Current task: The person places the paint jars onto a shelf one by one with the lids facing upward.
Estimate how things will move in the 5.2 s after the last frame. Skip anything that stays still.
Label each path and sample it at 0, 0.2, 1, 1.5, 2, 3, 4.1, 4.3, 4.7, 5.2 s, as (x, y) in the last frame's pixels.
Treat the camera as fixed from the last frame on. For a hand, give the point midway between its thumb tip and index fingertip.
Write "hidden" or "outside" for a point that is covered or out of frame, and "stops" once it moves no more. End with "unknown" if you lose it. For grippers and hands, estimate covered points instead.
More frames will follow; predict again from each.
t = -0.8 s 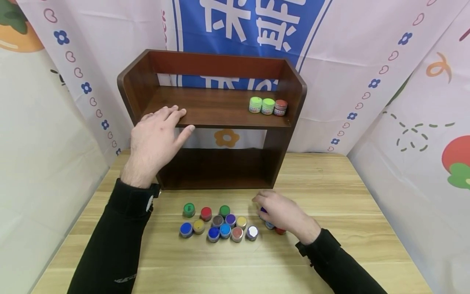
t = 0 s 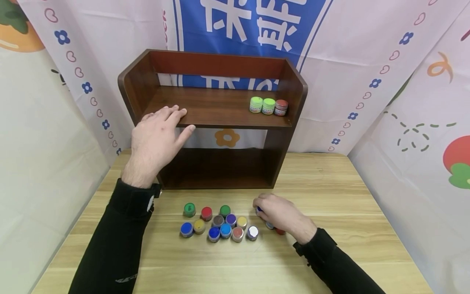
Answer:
blue-lidded paint jar: (259, 211) (257, 209) (255, 208) (254, 202) (253, 195) (253, 175) (249, 147) (249, 142) (248, 127) (245, 115)
right hand: (250, 211) (247, 209) (245, 209) (245, 203) (244, 196) (245, 176) (242, 147) (242, 141) (242, 127) (237, 116)

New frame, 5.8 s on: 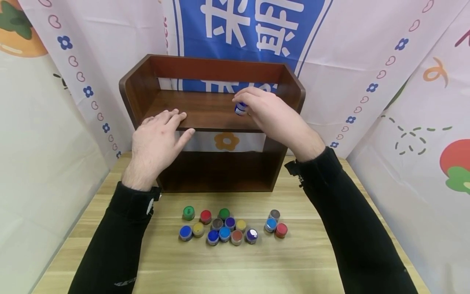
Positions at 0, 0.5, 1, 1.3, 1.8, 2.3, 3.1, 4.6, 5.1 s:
right hand: (233, 107) (233, 100) (233, 101) (232, 104) (233, 103) (233, 114) (240, 140) (241, 188) (235, 203)

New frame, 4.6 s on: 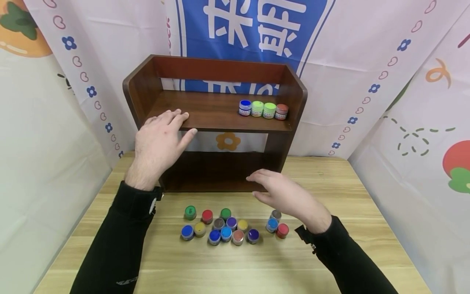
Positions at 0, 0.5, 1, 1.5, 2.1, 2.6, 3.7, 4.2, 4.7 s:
yellow-lidded paint jar: (242, 225) (242, 225) (242, 225) (243, 223) (247, 216) (247, 214) (247, 190) (247, 176) (247, 161)
right hand: (243, 188) (237, 203) (233, 215) (232, 225) (237, 217) (238, 214) (237, 189) (239, 173) (239, 160)

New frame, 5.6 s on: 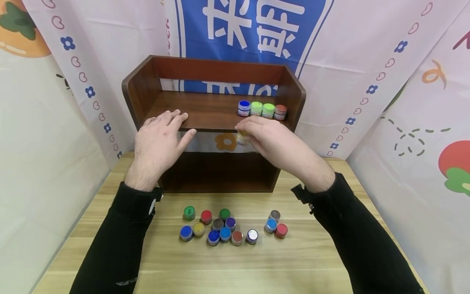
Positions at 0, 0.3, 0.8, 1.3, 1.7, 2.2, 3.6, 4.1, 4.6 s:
yellow-lidded paint jar: (242, 137) (240, 131) (238, 114) (234, 106) (230, 100) (228, 99) (232, 107) stops
right hand: (234, 136) (233, 128) (229, 112) (224, 104) (220, 98) (217, 96) (225, 104) (235, 114) (248, 129)

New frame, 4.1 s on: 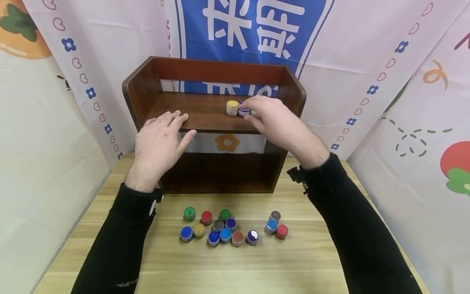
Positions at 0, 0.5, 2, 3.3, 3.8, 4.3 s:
right hand: (235, 115) (248, 130) (260, 184) (266, 216) (264, 210) (262, 207)

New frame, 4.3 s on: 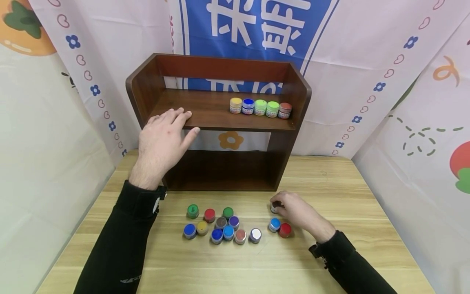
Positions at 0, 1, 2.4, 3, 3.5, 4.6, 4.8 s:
dark brown-lidded paint jar: (275, 207) (275, 206) (262, 182) (257, 170) (254, 156) (240, 119) (235, 113)
right hand: (265, 206) (266, 207) (254, 184) (250, 171) (247, 158) (232, 119) (227, 114)

